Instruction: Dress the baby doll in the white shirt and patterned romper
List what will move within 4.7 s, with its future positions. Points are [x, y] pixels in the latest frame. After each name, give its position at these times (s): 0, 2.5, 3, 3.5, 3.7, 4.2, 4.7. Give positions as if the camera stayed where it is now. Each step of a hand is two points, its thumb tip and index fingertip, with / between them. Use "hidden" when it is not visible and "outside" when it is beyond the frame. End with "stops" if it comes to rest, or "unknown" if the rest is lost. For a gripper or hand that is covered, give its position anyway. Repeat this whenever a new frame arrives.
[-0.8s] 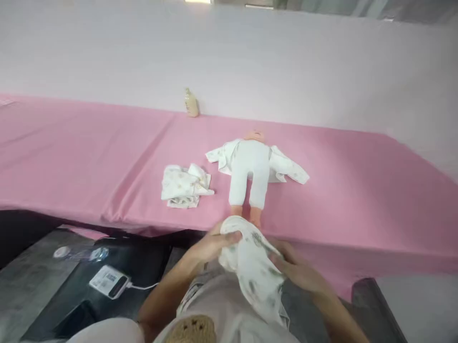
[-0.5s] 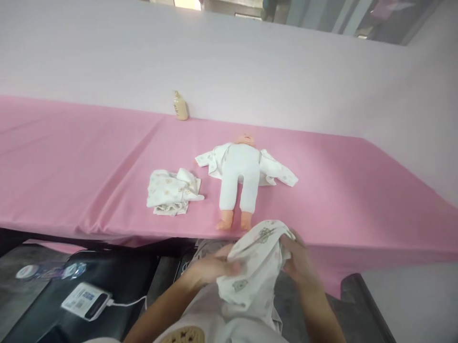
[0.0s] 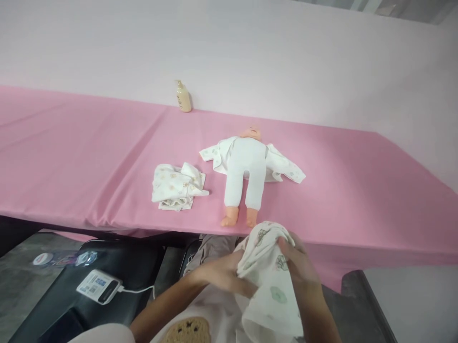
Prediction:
white patterned baby pants: [270, 276] [234, 195] [227, 198] [229, 189] [232, 189] [230, 179] [226, 197]
baby doll: [247, 163] [243, 142] [247, 148] [245, 141] [250, 144] [249, 154] [247, 157]
right hand: [278, 235]/[265, 236] [233, 158]/[235, 150] [224, 159]/[217, 158] [240, 154]/[237, 144] [234, 169]/[226, 155] [225, 199]/[214, 190] [236, 183]/[239, 186]

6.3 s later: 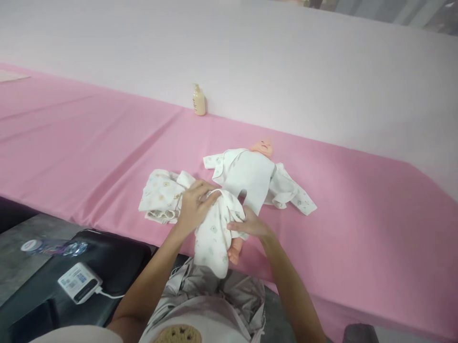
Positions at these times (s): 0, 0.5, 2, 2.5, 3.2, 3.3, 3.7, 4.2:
white patterned baby pants: [217, 230] [222, 224] [228, 218] [215, 244] [213, 235] [211, 235] [211, 239] [226, 224]
left hand: [220, 192]/[221, 195] [216, 191]/[218, 195] [227, 200]/[230, 196] [218, 266]/[244, 243] [202, 234]/[223, 224] [202, 228]/[217, 219] [215, 233]/[222, 234] [216, 208]/[227, 200]
right hand: [228, 221]/[225, 213] [229, 225]/[223, 206] [243, 211]/[238, 214] [221, 253]/[216, 232] [234, 242]/[230, 225] [233, 241]/[231, 223] [242, 223]/[244, 206] [235, 230]/[232, 214]

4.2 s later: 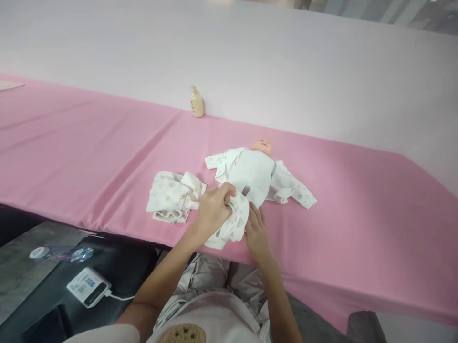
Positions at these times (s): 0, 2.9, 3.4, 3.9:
white patterned baby pants: [233, 219] [242, 219] [244, 217] [254, 222]
left hand: [222, 205]/[233, 196] [235, 231]/[232, 234] [225, 228]/[237, 230] [243, 230]/[247, 219]
right hand: [241, 225]/[237, 210] [243, 226]/[247, 208] unknown

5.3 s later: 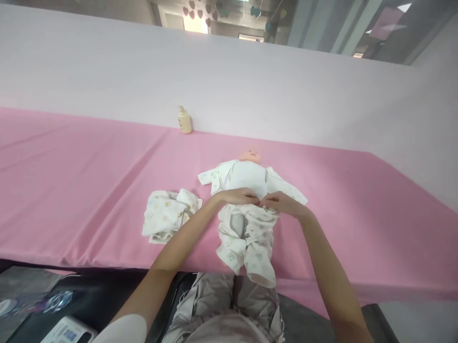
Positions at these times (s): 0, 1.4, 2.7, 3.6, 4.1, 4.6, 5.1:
white patterned baby pants: [249, 238] [247, 221] [249, 222] [248, 226] stops
white long-sleeved baby shirt: [270, 182] [270, 182] [270, 182] [274, 182] [254, 174] [253, 176] [251, 177]
left hand: [259, 202]/[258, 209] [232, 170]/[234, 172] [238, 167]/[233, 173] [237, 168]/[237, 171] [252, 173]/[251, 172] [253, 161]/[249, 163] [251, 162]/[252, 163]
right hand: [264, 203]/[261, 211] [271, 183]/[260, 191] unknown

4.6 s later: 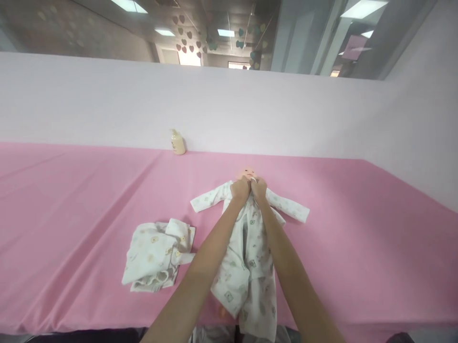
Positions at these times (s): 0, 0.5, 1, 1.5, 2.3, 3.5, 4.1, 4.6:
left hand: [248, 179]/[245, 181] [247, 180]/[248, 180] [246, 180]/[247, 180] [245, 180]/[246, 179] [246, 182]/[245, 179] [251, 191]/[252, 193] [251, 190]/[250, 187] [248, 194]/[246, 186]
right hand: [253, 178]/[250, 181] [252, 179]/[248, 179] [253, 179]/[247, 185] [249, 182]/[246, 181] [252, 180]/[252, 182] [256, 194]/[252, 194] [255, 195]/[250, 192] [254, 194]/[252, 196]

